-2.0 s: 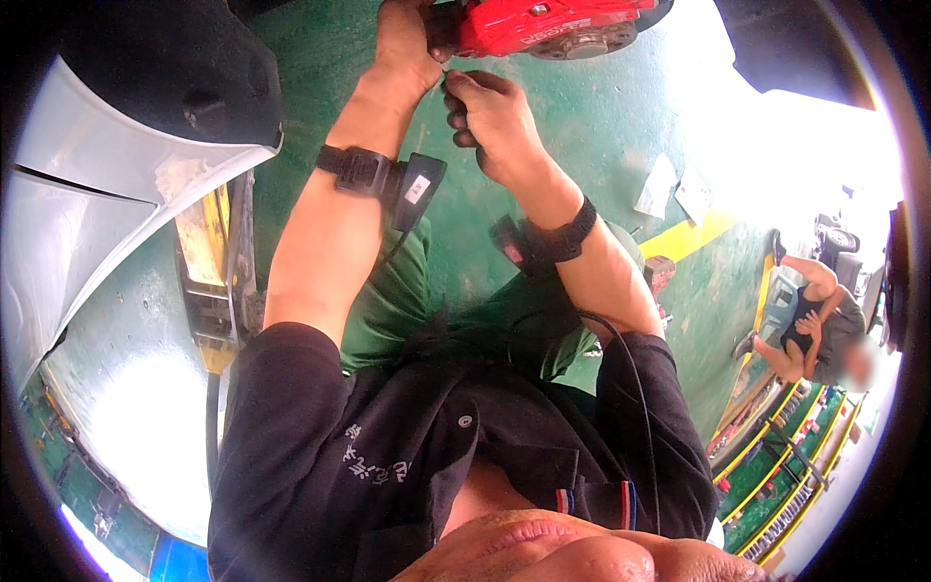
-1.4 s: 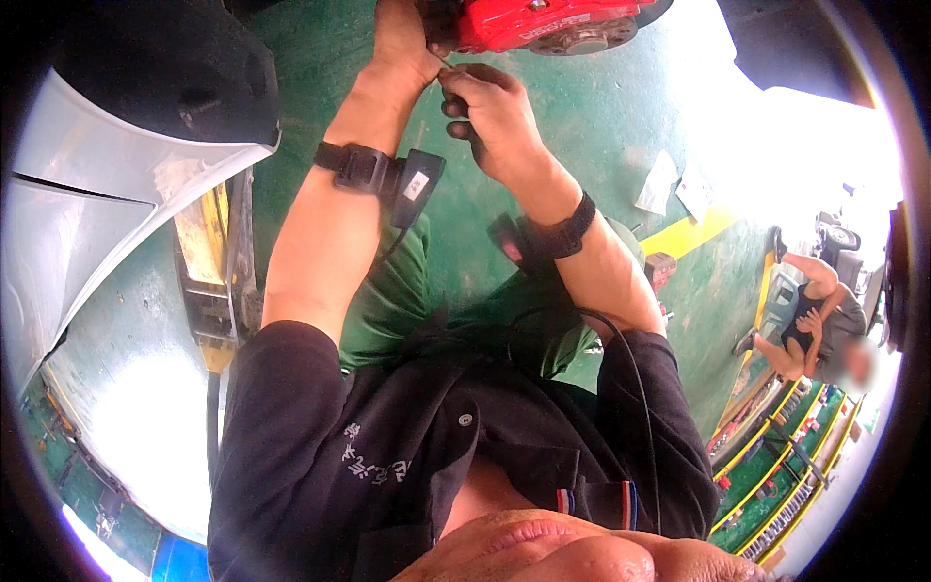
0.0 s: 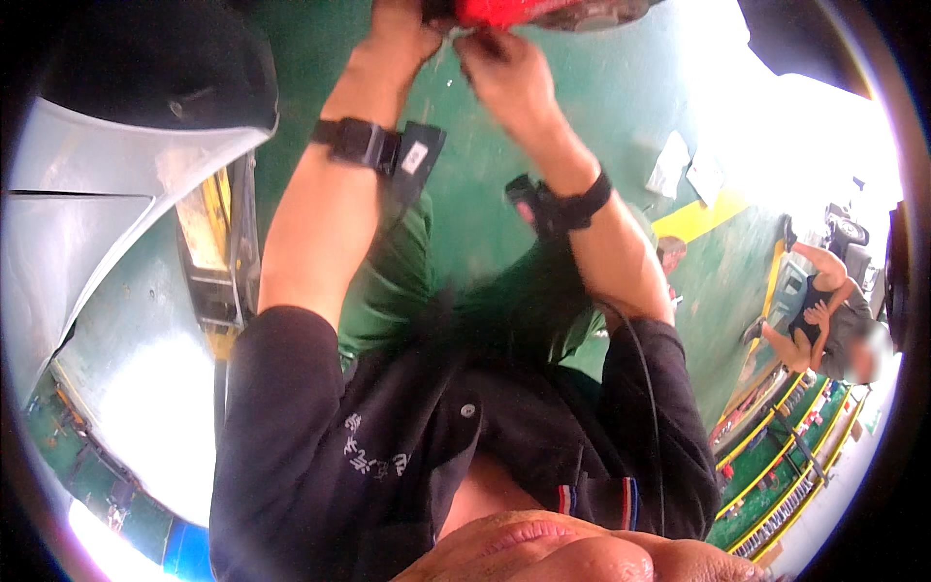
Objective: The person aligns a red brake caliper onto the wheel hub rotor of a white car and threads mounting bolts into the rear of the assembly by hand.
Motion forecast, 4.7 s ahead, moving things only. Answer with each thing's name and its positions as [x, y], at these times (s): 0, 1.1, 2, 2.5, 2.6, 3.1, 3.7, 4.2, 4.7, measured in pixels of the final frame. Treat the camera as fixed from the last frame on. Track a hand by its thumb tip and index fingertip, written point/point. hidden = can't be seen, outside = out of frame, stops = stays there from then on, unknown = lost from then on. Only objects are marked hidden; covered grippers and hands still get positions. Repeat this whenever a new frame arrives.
red brake caliper: [509, 9] [470, 11] outside outside outside [455, 4] outside outside outside
silver mounting bolt: hidden [442, 52] [548, 49] [543, 36] [524, 41] [480, 72] [474, 36] [470, 29] hidden
left hand: [438, 7]/[438, 3] outside outside outside outside outside [469, 18]/outside [462, 19]/outside [431, 15]/outside
right hand: [459, 43]/[464, 50] [444, 31]/[432, 19] [546, 52]/[546, 61] [547, 41]/[545, 42] [531, 48]/[529, 51] [482, 78]/[482, 78] [476, 58]/[464, 53] [473, 48]/[453, 45] [455, 33]/[439, 35]

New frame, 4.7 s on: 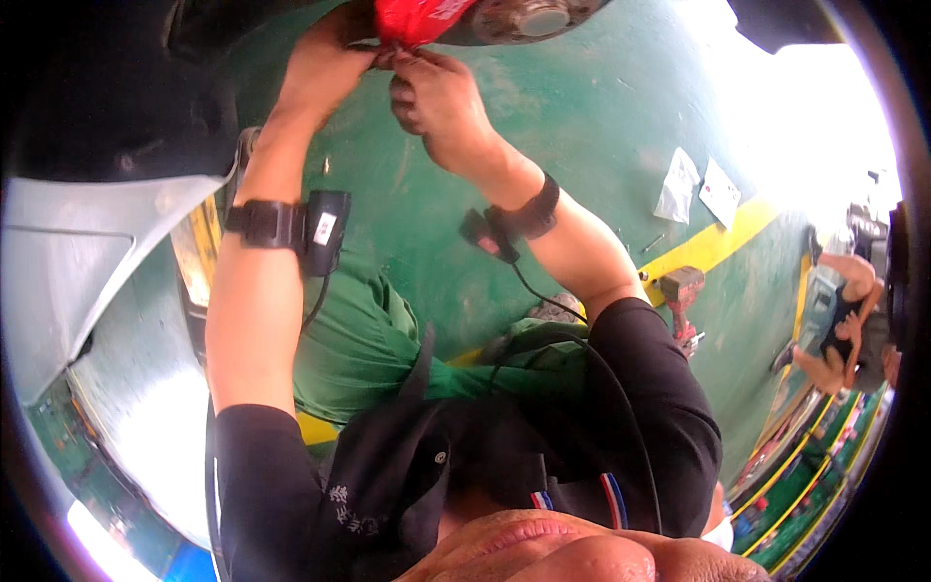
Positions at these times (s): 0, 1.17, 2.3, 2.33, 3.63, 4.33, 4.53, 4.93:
red brake caliper: [422, 17] outside hidden hidden [423, 25] [436, 13] stops
silver mounting bolt: hidden hidden hidden hidden hidden hidden [457, 104] [412, 69]
small dark metal spacer: [476, 131] [476, 131] [476, 131] [476, 131] [476, 131] [465, 109] [462, 103] [418, 69]
left hand: [381, 45]/[380, 11] [383, 50]/[389, 11] [391, 39]/[382, 10] stops
right hand: [396, 59]/[381, 63] [390, 57]/[408, 61] [463, 69]/[462, 63] [463, 77]/[466, 71] [477, 130]/[482, 119] [470, 124]/[475, 122] [442, 108]/[442, 112] [417, 67]/[405, 71]

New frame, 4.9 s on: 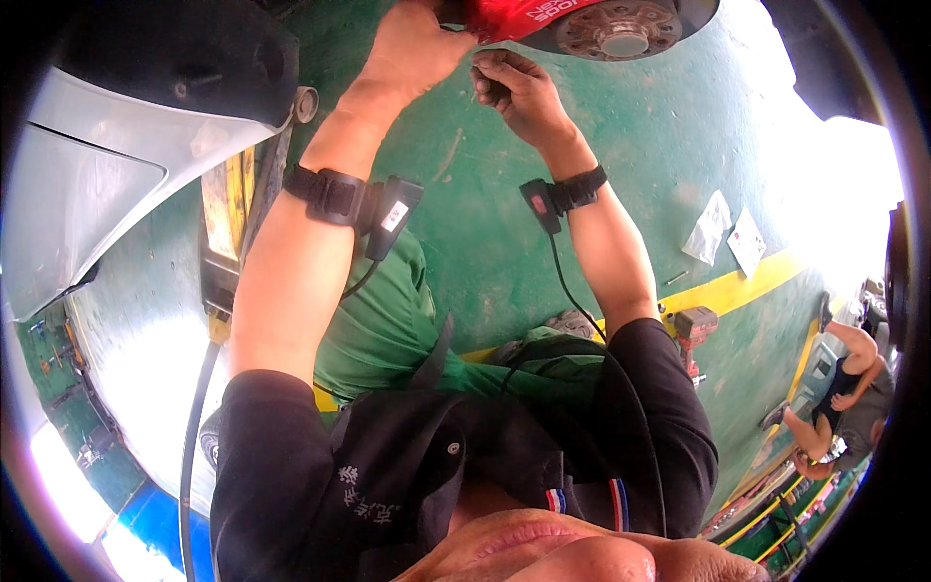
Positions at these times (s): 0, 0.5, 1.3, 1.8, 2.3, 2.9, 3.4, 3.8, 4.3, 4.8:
red brake caliper: [527, 13] [521, 15] [517, 16] [524, 19] [524, 19] [524, 19] [524, 19] [524, 19] [562, 3] outside
silver mounting bolt: [482, 61] [468, 45] [472, 41] [465, 47] [455, 41] [456, 40] [458, 47] [465, 45] hidden hidden
small dark metal spacer: [495, 63] hidden hidden [463, 45] [449, 35] hidden hidden hidden hidden hidden
left hand: [476, 28]/outside [456, 22]/outside [454, 28]/[476, 10] [453, 52]/[453, 44] [444, 38]/[444, 39] [445, 34]/[443, 31] [440, 39]/[434, 31] [443, 39]/[433, 49] [435, 8]/[445, 20] outside
right hand: [488, 60]/[474, 62] [488, 43]/[472, 45] [487, 38]/[474, 39] [473, 45]/[456, 55] [467, 36]/[450, 48] [471, 40]/[452, 43] [464, 53]/[448, 48] [476, 43]/[458, 49] [487, 32]/[465, 52] [491, 29]/[475, 54]

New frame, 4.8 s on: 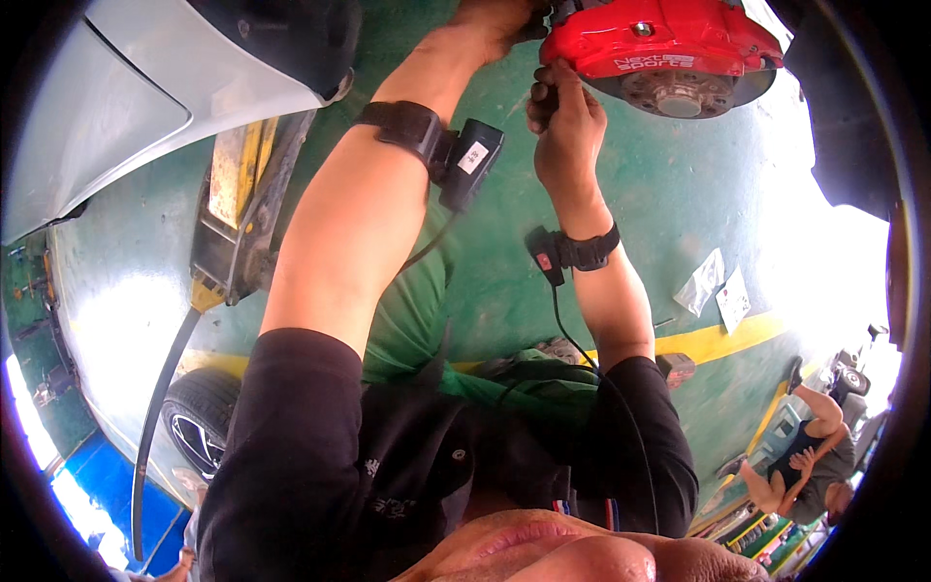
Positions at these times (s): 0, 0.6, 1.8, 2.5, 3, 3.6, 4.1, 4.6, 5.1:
left hand: outside/[546, 2] outside outside outside outside outside [550, 1]/outside stops

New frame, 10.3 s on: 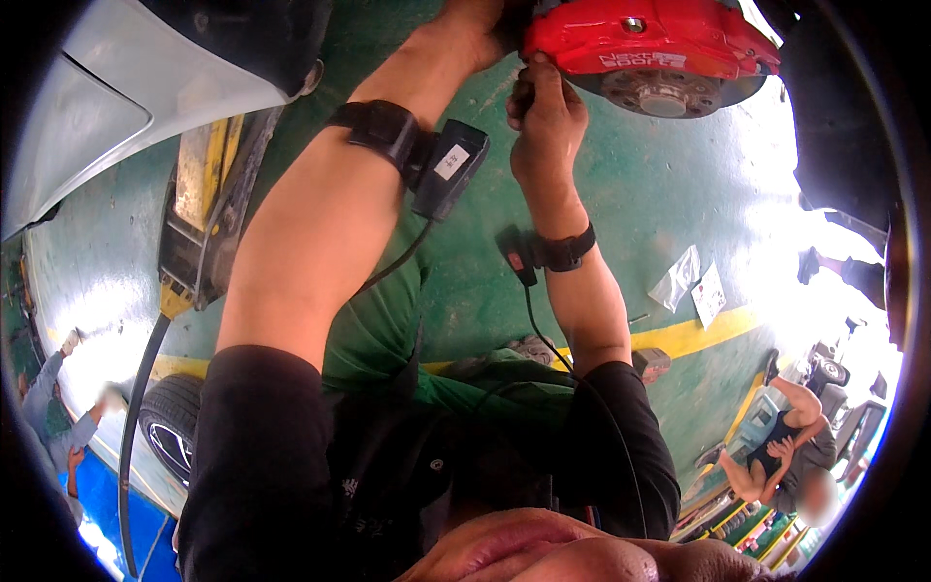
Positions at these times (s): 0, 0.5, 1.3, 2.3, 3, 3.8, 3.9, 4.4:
red brake caliper: [642, 38] [642, 37] [641, 37] [638, 37] [624, 24] [641, 34] [636, 30] [649, 43]
right hand: [543, 54]/[523, 72] [543, 54]/[524, 71] [544, 54]/[524, 73] [538, 53]/[521, 73] [523, 46]/[504, 68] [539, 54]/[522, 74] [531, 51]/[514, 72] [549, 56]/[532, 78]

